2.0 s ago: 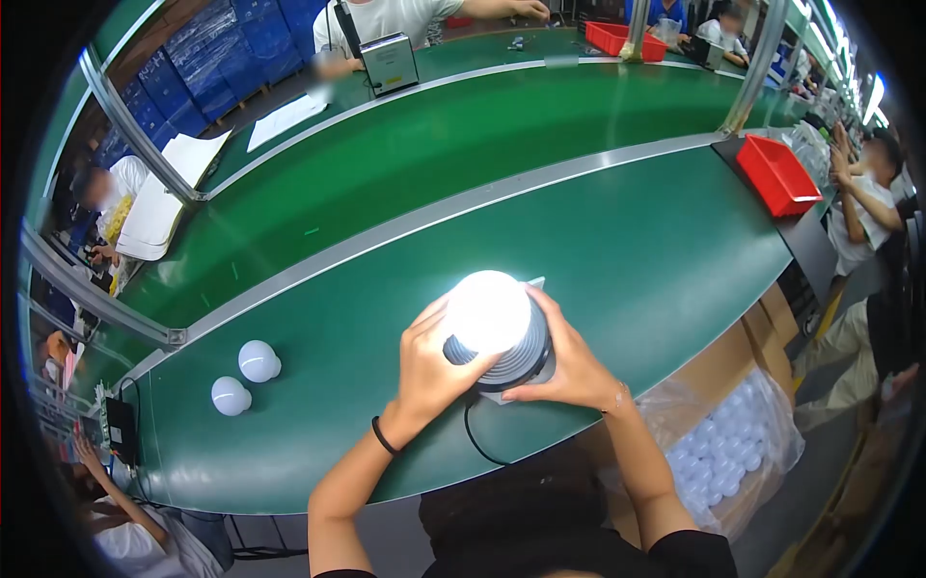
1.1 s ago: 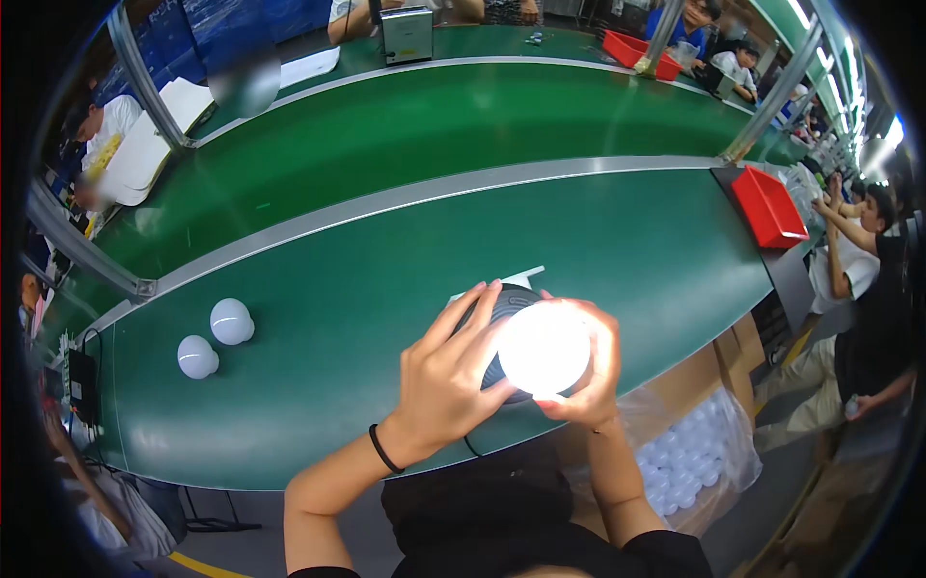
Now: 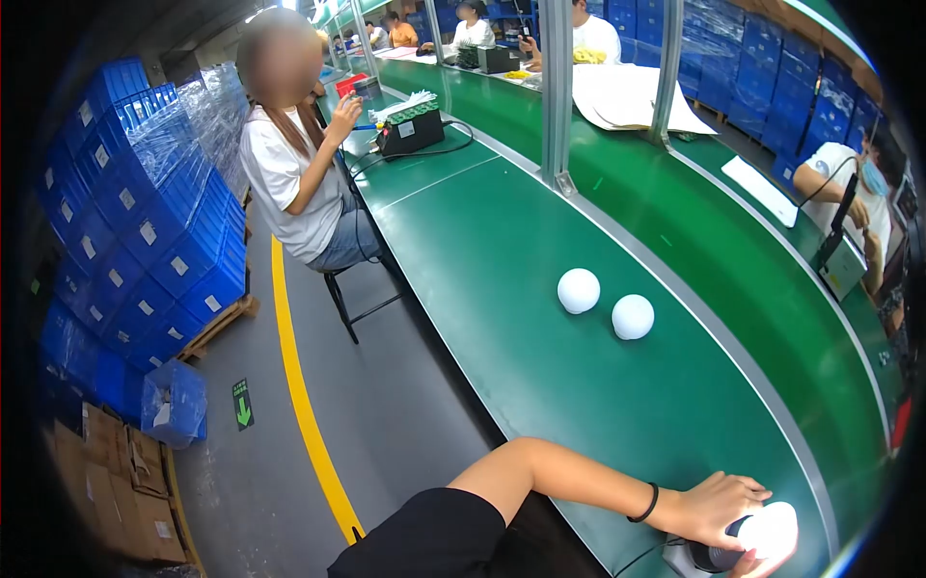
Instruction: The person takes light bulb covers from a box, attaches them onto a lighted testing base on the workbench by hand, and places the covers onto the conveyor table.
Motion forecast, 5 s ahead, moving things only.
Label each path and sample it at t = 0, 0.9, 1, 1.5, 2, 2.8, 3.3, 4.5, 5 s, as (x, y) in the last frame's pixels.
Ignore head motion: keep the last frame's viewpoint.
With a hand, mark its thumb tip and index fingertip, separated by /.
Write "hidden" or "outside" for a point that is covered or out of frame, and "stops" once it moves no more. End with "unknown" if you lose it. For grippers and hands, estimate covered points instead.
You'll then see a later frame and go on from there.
white globe bulb cover: (768, 533) (770, 533) (768, 532) (764, 535) (748, 568) outside (704, 562) (758, 517) (762, 520)
round black ribbed testing base: (719, 542) (723, 542) (723, 541) (732, 536) (743, 540) (719, 562) (734, 547) (738, 550) (740, 554)
left hand: (731, 547)/(751, 511) (727, 544)/(755, 507) (723, 543)/(752, 506) (721, 538)/(754, 504) (725, 557)/(757, 533) (700, 570)/(717, 571) (705, 563)/(739, 531) (732, 542)/(741, 521) (739, 542)/(747, 520)
right hand: (752, 520)/(796, 499) (749, 530)/(793, 513) (747, 533)/(792, 516) (736, 536)/(791, 525) (712, 574)/(780, 555) outside (686, 567)/(740, 554) (745, 547)/(795, 513) (771, 549)/(794, 515)

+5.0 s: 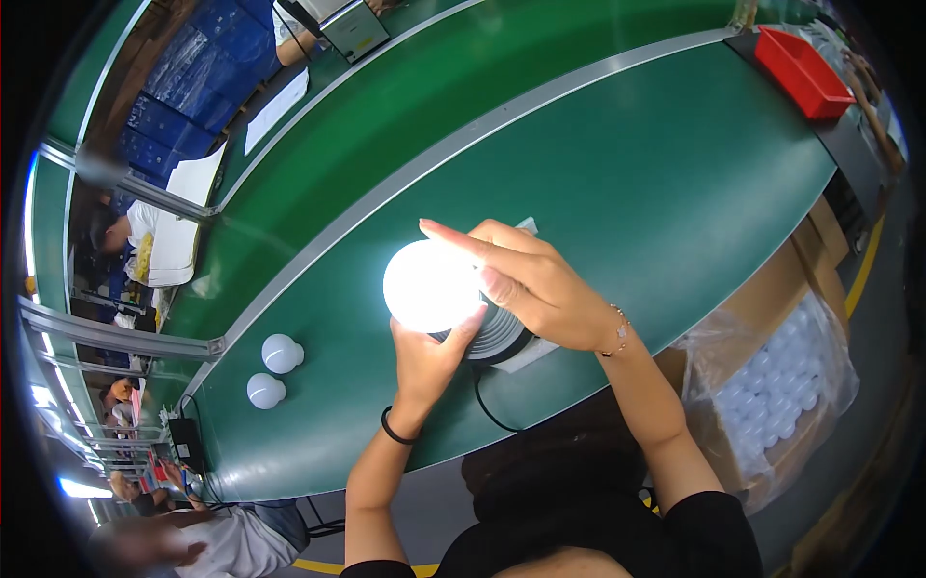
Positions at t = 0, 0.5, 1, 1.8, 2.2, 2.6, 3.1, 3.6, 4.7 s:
white globe bulb cover: (431, 286) (430, 288) (444, 275) (502, 278) (494, 285) (476, 299) (482, 303) (467, 293) (459, 302)
round black ribbed testing base: (486, 315) (489, 315) (483, 311) (471, 316) (468, 318) (468, 316) (472, 300) (469, 301) (469, 310)
left hand: (478, 304)/(457, 284) (478, 306)/(454, 280) (482, 318)/(463, 290) (489, 322)/(456, 283) (489, 330)/(456, 291) (494, 336)/(460, 288) (483, 331)/(468, 285) (496, 329)/(463, 286) (492, 324)/(461, 287)
right hand: (475, 277)/(438, 227) (479, 304)/(442, 233) (466, 326)/(460, 223) (508, 335)/(521, 209) (505, 355)/(516, 203) (460, 385)/(463, 251) (443, 349)/(447, 258) (433, 334)/(421, 255) (413, 307)/(417, 273)

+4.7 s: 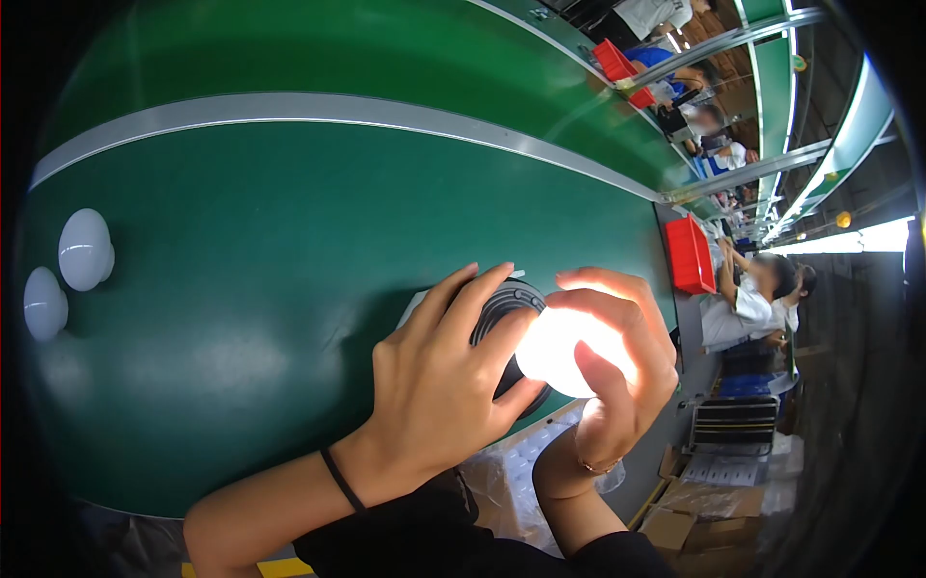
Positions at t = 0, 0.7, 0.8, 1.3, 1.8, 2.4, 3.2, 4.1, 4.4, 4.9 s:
white globe bulb cover: (573, 348) (578, 343) (579, 344) (579, 344) (601, 375) (594, 336) (591, 345) (548, 331) (561, 330) (521, 313)
round black ribbed testing base: (503, 344) (504, 344) (505, 343) (505, 346) (517, 352) (507, 339) (513, 333) (479, 348) (484, 354) (490, 344)
left hand: (523, 368)/(524, 319) (521, 367)/(524, 317) (520, 367)/(524, 317) (520, 371)/(524, 321) (523, 386)/(540, 341) (530, 373)/(530, 319) (530, 362)/(536, 315) (509, 363)/(515, 291) (543, 365)/(529, 264) (533, 350)/(516, 243)
right hand: (580, 346)/(565, 299) (626, 378)/(611, 290) (648, 370)/(618, 289) (648, 384)/(702, 292) (572, 450)/(654, 328) (598, 386)/(631, 278) (538, 414)/(630, 313) (530, 383)/(609, 281) (537, 383)/(613, 283) (619, 389)/(669, 324)

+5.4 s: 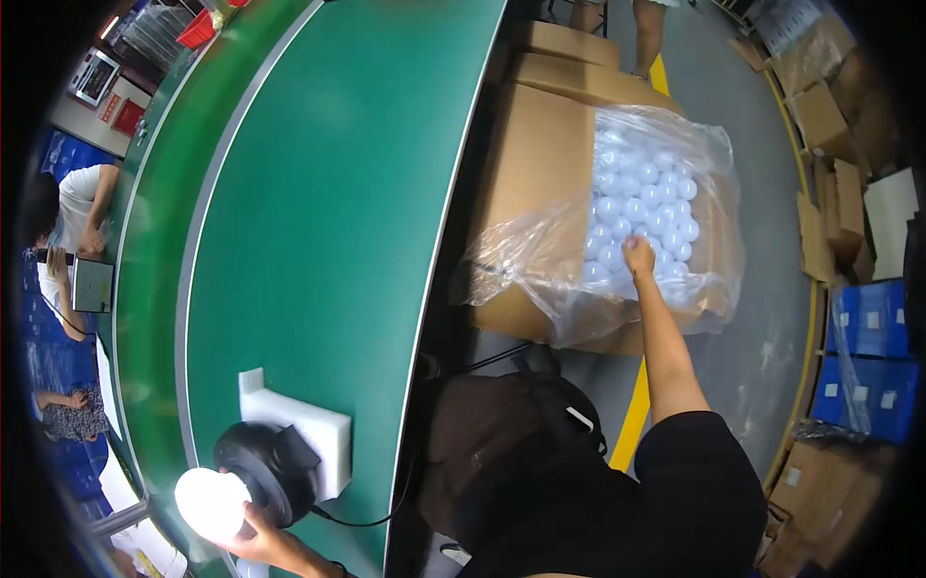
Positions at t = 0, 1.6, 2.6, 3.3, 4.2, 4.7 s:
white globe bulb cover: (211, 504) (213, 489) (237, 555) outside outside outside
white globe bulb cover: hidden (567, 135) (213, 500) (214, 480) (214, 521) (225, 467)
left hand: (231, 498)/(194, 504) (251, 496)/(180, 491) (248, 552)/(225, 560) outside outside (310, 527)/(206, 487)
right hand: (623, 242)/(628, 239) (618, 161)/(559, 118) (251, 513)/(178, 481) (248, 490)/(175, 462) (243, 518)/(176, 518) (264, 498)/(212, 449)

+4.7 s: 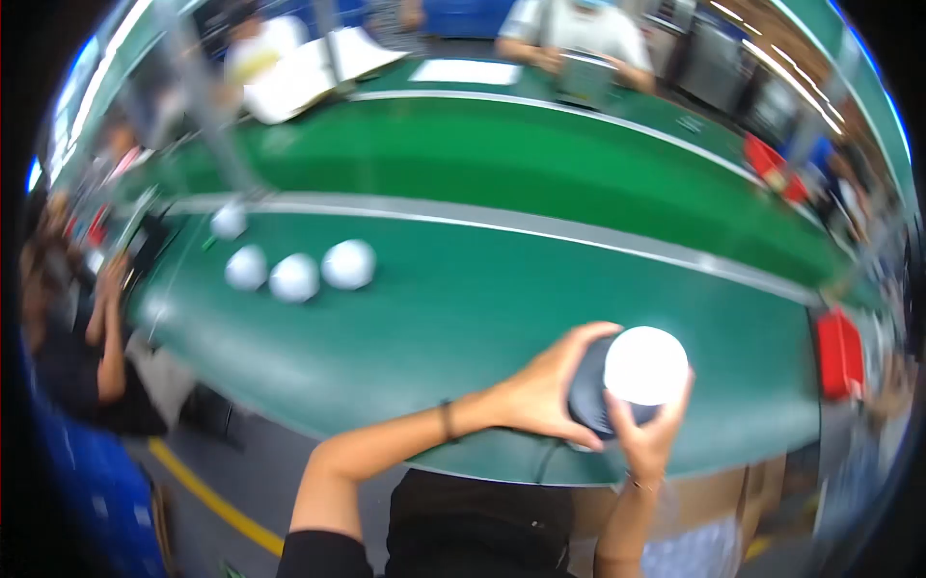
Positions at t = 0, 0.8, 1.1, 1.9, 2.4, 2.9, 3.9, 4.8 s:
white globe bulb cover: (645, 366) (586, 475) (588, 499) (613, 504) (640, 477) (675, 397) (623, 369) (598, 385)
round black ribbed testing base: (608, 390) (585, 421) (586, 433) (590, 440) (602, 427) (614, 404) (592, 405) (587, 400)
left hand: (593, 446)/(610, 325) (565, 472)/(579, 386) (567, 488)/(589, 433) (573, 480)/(588, 447) (586, 481)/(611, 427) (615, 458)/(625, 363) (594, 453)/(628, 380) (594, 440)/(590, 327)
right hand: (609, 397)/(660, 355) (588, 454)/(601, 443) (590, 477)/(607, 456) (598, 491)/(619, 464) (606, 461)/(646, 421) (627, 422)/(699, 357) (600, 405)/(656, 334) (601, 415)/(645, 366)

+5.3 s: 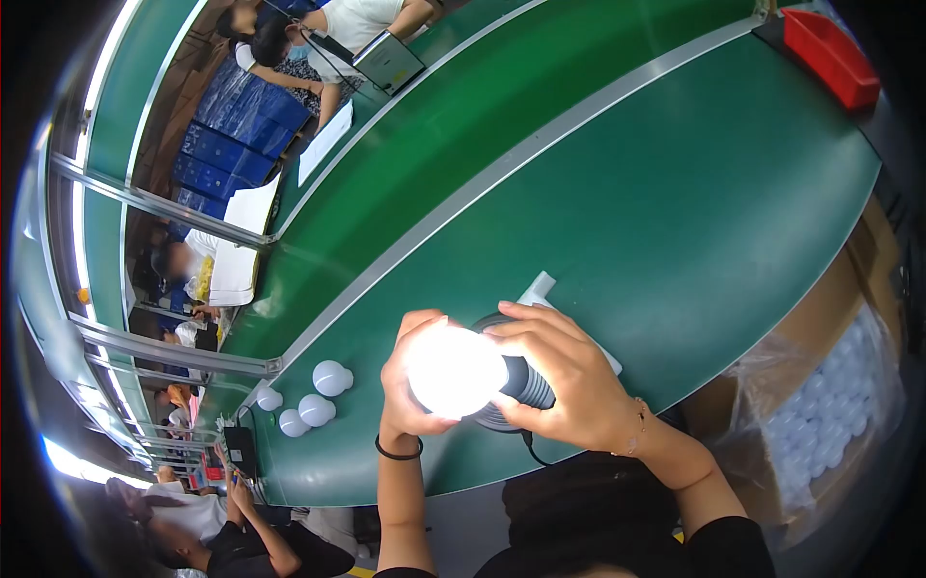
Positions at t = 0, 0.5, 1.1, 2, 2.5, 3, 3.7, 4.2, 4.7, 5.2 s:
white globe bulb cover: (456, 371) (454, 373) (443, 357) (443, 354) (449, 379) (377, 387) (300, 446) (281, 450) (281, 431) (237, 453)
white globe bulb cover: hidden hidden hidden (822, 417) (693, 369) (467, 376) (475, 356) (485, 348) (491, 347) (493, 348)
left hand: (464, 424)/(434, 313) (484, 424)/(421, 322) (442, 381)/(403, 284) (437, 383)/(399, 288) (487, 405)/(451, 305) (434, 393)/(406, 315) (318, 442)/(287, 440) (285, 444)/(271, 453) (287, 430)/(268, 440) (437, 424)/(367, 343)
right hand: (500, 396)/(501, 345) (514, 399)/(518, 348) (782, 431)/(797, 428) (832, 430)/(831, 410) (679, 427)/(721, 295) (468, 410)/(451, 317) (476, 404)/(478, 307) (496, 386)/(477, 305) (499, 386)/(486, 304) (492, 394)/(506, 289)

